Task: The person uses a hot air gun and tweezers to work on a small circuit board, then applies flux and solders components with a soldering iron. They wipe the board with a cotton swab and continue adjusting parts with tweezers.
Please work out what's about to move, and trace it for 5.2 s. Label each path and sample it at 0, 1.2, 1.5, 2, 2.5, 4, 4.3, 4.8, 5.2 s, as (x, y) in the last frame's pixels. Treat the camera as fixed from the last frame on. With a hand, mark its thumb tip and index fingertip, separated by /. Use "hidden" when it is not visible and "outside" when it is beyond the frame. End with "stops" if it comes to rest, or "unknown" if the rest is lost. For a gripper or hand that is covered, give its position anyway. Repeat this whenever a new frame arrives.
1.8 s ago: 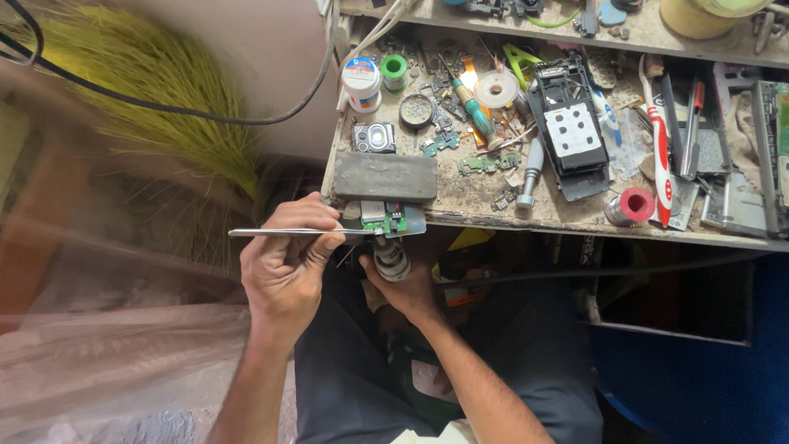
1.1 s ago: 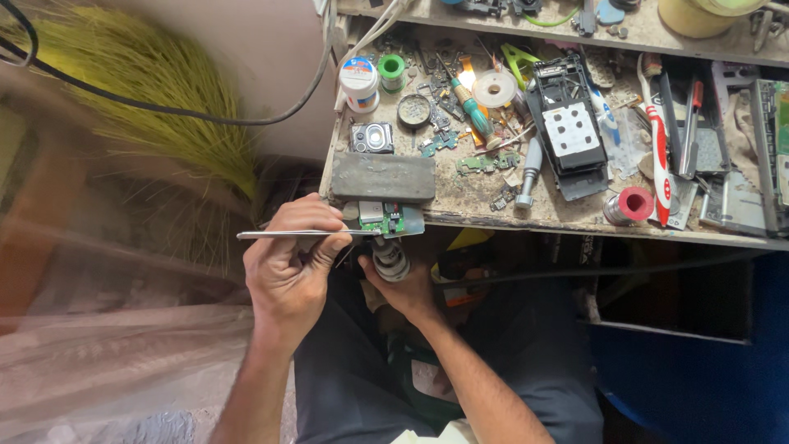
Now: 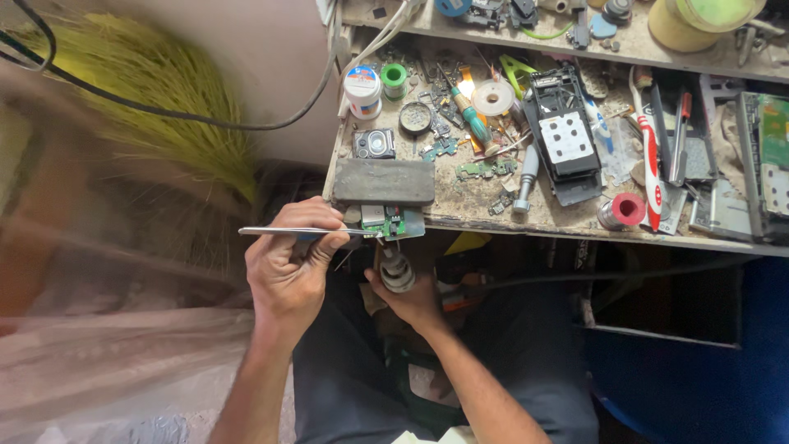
metal tweezers: (307, 231) (327, 192) (330, 191) (325, 194) (322, 194) (321, 188) (290, 226) (362, 310) (356, 302)
grey hot air gun: (396, 270) (677, 153) outside outside outside stops
grey rectangular block: (383, 181) (383, 181) (383, 181) (383, 181) (383, 181) (383, 181) (383, 181) (411, 147) (412, 148)
left hand: (349, 233)/(335, 223) (364, 196)/(352, 187) (365, 196)/(353, 187) (362, 197)/(351, 185) (357, 196)/(347, 187) (356, 189)/(345, 182) (321, 223)/(314, 217) (381, 312)/(383, 306) (379, 304)/(378, 293)
right hand: (368, 278)/(391, 251) (619, 206)/(626, 190) (755, 93)/(775, 39) outside outside (686, 107)/(734, 58) (479, 166)/(480, 134) (432, 178)/(416, 134) (434, 176)/(420, 135)

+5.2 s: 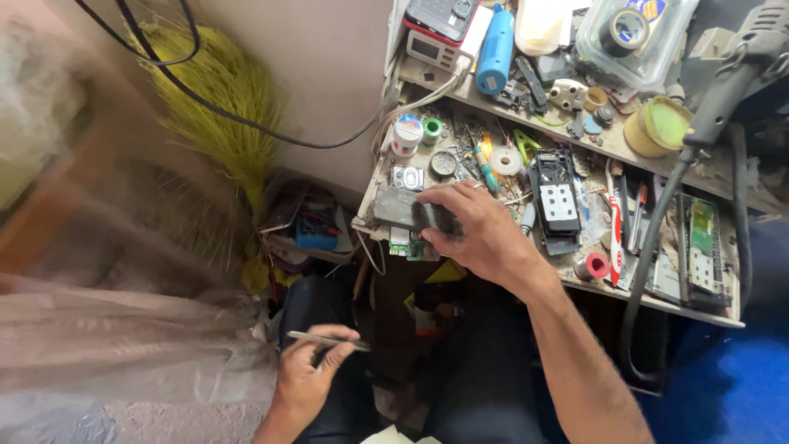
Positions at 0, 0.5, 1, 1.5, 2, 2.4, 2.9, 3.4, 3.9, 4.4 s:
metal tweezers: (328, 340) (291, 314) (285, 328) (343, 248) hidden hidden hidden (324, 207) (312, 377) (305, 374)
grey rectangular block: (415, 211) (446, 201) (519, 254) (506, 234) (609, 234) (599, 229) stops
small square metal plate: (427, 252) (427, 252) (427, 252) (427, 252) (427, 252) (427, 252) (499, 256) (508, 278) (460, 314) (467, 310)
left hand: (352, 345)/(351, 333) (322, 320)/(316, 302) (314, 329)/(315, 317) (356, 254)/(350, 243) (428, 220)/(378, 222) (423, 222)/(378, 221) (414, 241)/(389, 209) (334, 212)/(328, 202) (315, 357)/(341, 370) (305, 351)/(331, 370)
right hand: (427, 235)/(421, 197) (462, 235)/(472, 195) (521, 288)/(550, 268) (502, 262)/(528, 250) (597, 256)/(620, 257) (441, 282)/(448, 261) (511, 274)/(513, 267) (518, 301)/(523, 295) (468, 339)/(473, 334) (467, 335)/(476, 335)

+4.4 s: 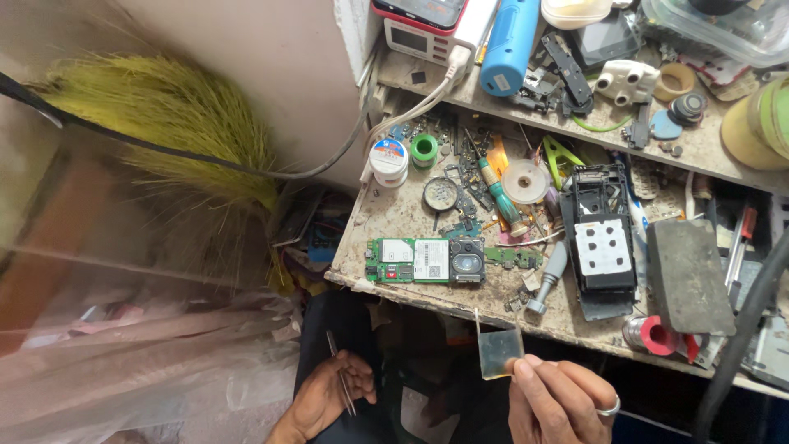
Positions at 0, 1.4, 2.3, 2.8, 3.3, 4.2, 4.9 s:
metal tweezers: (341, 372) (342, 373) (354, 367) (355, 368) (355, 368) (354, 367) (403, 256)
green phone circuit board: (425, 260) (425, 260) (429, 257) (429, 262) (430, 262) (432, 262) (426, 310)
left hand: (341, 350)/(368, 369) (345, 353)/(369, 370) (356, 348)/(379, 367) (356, 348)/(380, 367) (356, 348)/(380, 368) (356, 349)/(379, 366) (417, 280)/(418, 276)
right hand: (510, 356)/(518, 363) (472, 300)/(483, 263) (477, 290)/(481, 237) (472, 296)/(477, 236) (473, 295)/(489, 222) (474, 293)/(486, 220) (483, 319)/(453, 256)

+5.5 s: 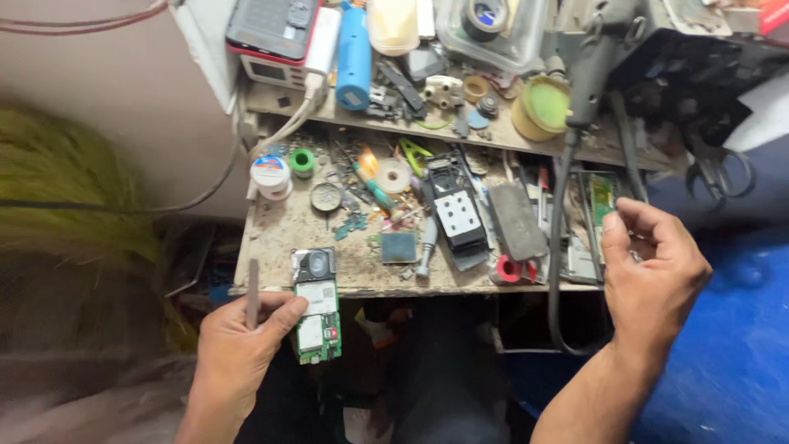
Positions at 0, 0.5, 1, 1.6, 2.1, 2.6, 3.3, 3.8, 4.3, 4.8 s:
metal tweezers: (253, 300) (237, 284) (234, 269) (256, 240) (293, 238) (300, 245) (257, 303) (297, 296) (296, 293) (261, 319)
green phone circuit board: (317, 305) (307, 280) (305, 267) (311, 249) (313, 255) (314, 259) (317, 249) (320, 246) (317, 251) (313, 252)
small square metal plate: (398, 247) (398, 247) (392, 236) (347, 288) (347, 288) (350, 289) (350, 283) (350, 283) (348, 281) (345, 286)
left hand: (300, 306)/(301, 303) (287, 284)/(285, 281) (285, 270)/(281, 266) (301, 246)/(285, 238) (314, 250)/(284, 239) (320, 258)/(293, 236) (273, 298)/(254, 283) (311, 294)/(326, 307) (317, 293)/(326, 297) (276, 316)/(292, 319)
right hand: (612, 214)/(625, 205) (411, 267)/(410, 250) (405, 247)/(395, 230) (355, 301)/(349, 280) (347, 307)/(354, 289) (351, 305)/(356, 291) (368, 300)/(376, 284) (421, 289)/(426, 278) (370, 296)/(360, 283) (504, 213)/(523, 204)

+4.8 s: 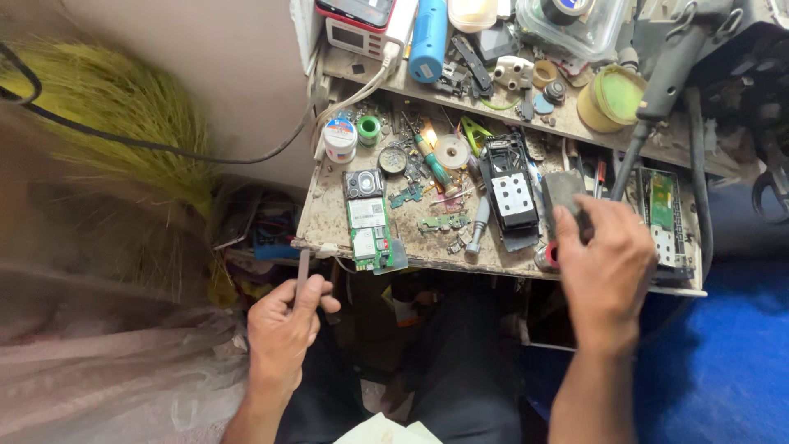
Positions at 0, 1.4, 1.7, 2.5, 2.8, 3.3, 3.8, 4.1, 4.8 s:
metal tweezers: (301, 282) (228, 338) (189, 316) (190, 329) (216, 342) (266, 260) (293, 234) (314, 213) (313, 192)
grey hot air gun: (678, 52) (678, 52) (678, 52) (678, 52) (678, 52) (685, 40) (716, 35) (687, 127) (380, 282)
grey rectangular block: (570, 205) (369, 217) stops
left hand: (315, 281)/(329, 287) (242, 319)/(265, 318) (243, 303)/(254, 307) (210, 320)/(244, 329) (212, 316)/(252, 331) (264, 258)/(286, 259) (315, 244)/(312, 227) (336, 227)/(332, 213) (333, 200)/(325, 188)
right hand: (554, 208)/(576, 201) (659, 190)/(667, 185) outside (702, 122)/(727, 111) (720, 127)/(739, 113) (651, 84)/(703, 62) (690, 48)/(712, 30) (659, 145)/(677, 106) (353, 269)/(368, 265)

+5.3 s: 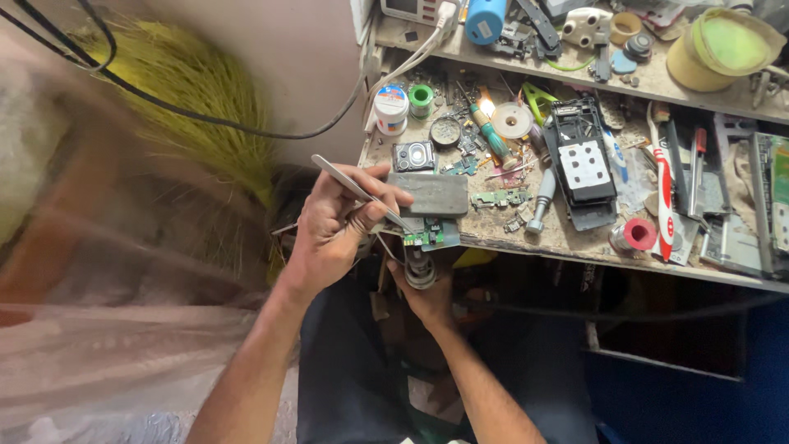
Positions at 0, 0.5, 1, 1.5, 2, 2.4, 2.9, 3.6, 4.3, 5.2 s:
metal tweezers: (362, 194) (372, 191) (378, 195) (382, 195) stops
left hand: (382, 208)/(373, 185) (390, 207)/(382, 188) (397, 211)/(389, 194) (401, 212)/(393, 193) stops

